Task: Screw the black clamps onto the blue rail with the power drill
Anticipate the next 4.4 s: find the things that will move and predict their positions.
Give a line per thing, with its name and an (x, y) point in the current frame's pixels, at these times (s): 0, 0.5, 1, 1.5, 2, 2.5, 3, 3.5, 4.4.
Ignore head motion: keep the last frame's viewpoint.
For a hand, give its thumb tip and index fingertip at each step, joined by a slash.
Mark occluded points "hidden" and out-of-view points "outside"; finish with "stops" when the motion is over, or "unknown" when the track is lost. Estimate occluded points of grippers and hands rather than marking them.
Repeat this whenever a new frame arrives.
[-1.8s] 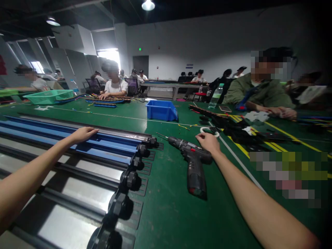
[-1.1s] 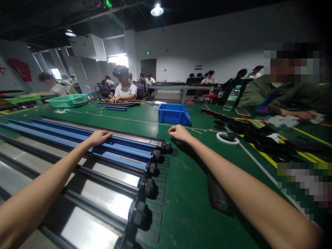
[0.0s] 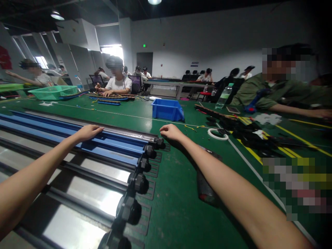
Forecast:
black cordless power drill: (204, 184) (204, 184) (204, 184) (204, 184) (205, 170) (210, 167) (215, 166) (210, 156) (199, 145)
left hand: (104, 130)/(102, 131) (104, 129)/(102, 131) (104, 130)/(102, 131) (104, 129)/(102, 131) (104, 130)/(100, 130) (133, 129)/(130, 128) (158, 143)/(158, 133) (159, 143)/(160, 133) (158, 143)/(160, 131)
right hand: (162, 133)/(160, 132) (162, 133)/(160, 132) (162, 133)/(161, 132) (172, 132)/(172, 131) (186, 155)/(195, 147) (197, 157)/(197, 147) (201, 160)/(207, 150) (202, 157)/(203, 146) (198, 151)/(197, 141)

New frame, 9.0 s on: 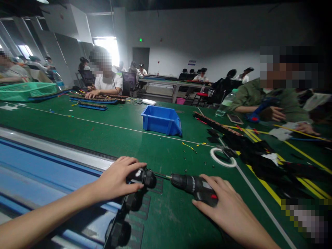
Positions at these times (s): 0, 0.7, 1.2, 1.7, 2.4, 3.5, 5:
left hand: (143, 187)/(147, 165) (143, 186)/(148, 166) (142, 186)/(148, 166) (143, 188)/(149, 163) (151, 188)/(148, 173) (151, 187)/(149, 174) (145, 195)/(142, 171)
right hand: (198, 198)/(199, 178) (198, 198)/(199, 178) (198, 199)/(198, 178) (199, 198)/(199, 178) (200, 199)/(200, 179) (199, 198)/(198, 177) (205, 201)/(205, 177)

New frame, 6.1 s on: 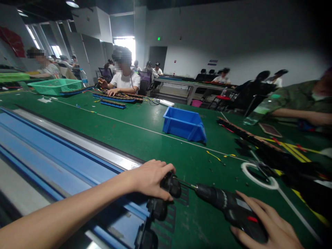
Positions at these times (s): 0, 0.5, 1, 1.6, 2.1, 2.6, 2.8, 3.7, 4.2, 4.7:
black cordless power drill: (238, 211) (250, 231) (250, 231) (239, 213) (239, 213) (240, 214) (241, 215) (296, 238) outside outside
left hand: (173, 204)/(174, 175) (172, 204)/(170, 178) (171, 203)/(169, 177) (171, 203)/(169, 177) (172, 204)/(169, 178) (173, 206)/(177, 178) (172, 204)/(177, 180) (180, 204)/(179, 176) (222, 196)/(208, 185) (232, 200)/(227, 195)
right hand: (236, 221)/(239, 195) (190, 185)/(185, 182) (176, 173)/(174, 178) (236, 225)/(240, 195) (243, 227)/(236, 194) (231, 221)/(236, 193) (236, 223)/(236, 194) (279, 236)/(286, 213) (290, 241)/(295, 216) (293, 245)/(298, 219)

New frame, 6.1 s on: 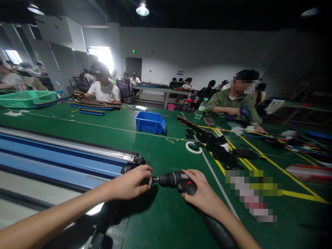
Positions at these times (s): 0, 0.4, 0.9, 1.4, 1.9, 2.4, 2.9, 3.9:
black cordless power drill: (187, 185) (191, 189) (200, 192) (195, 209) (191, 207) (192, 207) (192, 207) (187, 196)
left hand: (150, 186)/(152, 185) (152, 191)/(154, 191) (161, 192)/(163, 192) (143, 172)/(143, 173) (134, 169)/(134, 169) (136, 169)/(134, 172) (136, 169)/(133, 175) (133, 160)/(134, 155)
right hand: (187, 191)/(182, 172) (194, 195)/(198, 197) (204, 203)/(200, 201) (199, 222)/(181, 207) (196, 221)/(178, 206) (196, 221)/(178, 207) (194, 221)/(175, 205) (189, 201)/(175, 192)

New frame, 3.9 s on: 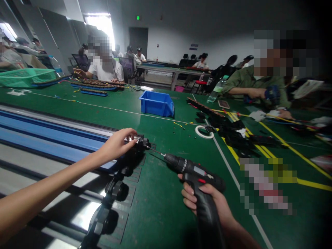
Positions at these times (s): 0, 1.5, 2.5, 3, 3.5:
black cordless power drill: (198, 181) (193, 174) (193, 170) stops
left hand: (138, 142)/(139, 137) (142, 145)/(144, 139) (142, 145)/(143, 139) (138, 140)/(131, 146) (138, 140)/(133, 146)
right hand: (200, 187)/(184, 177) (191, 176)/(178, 170) (189, 174)/(178, 168) (188, 172)/(178, 168) (187, 172)/(177, 167)

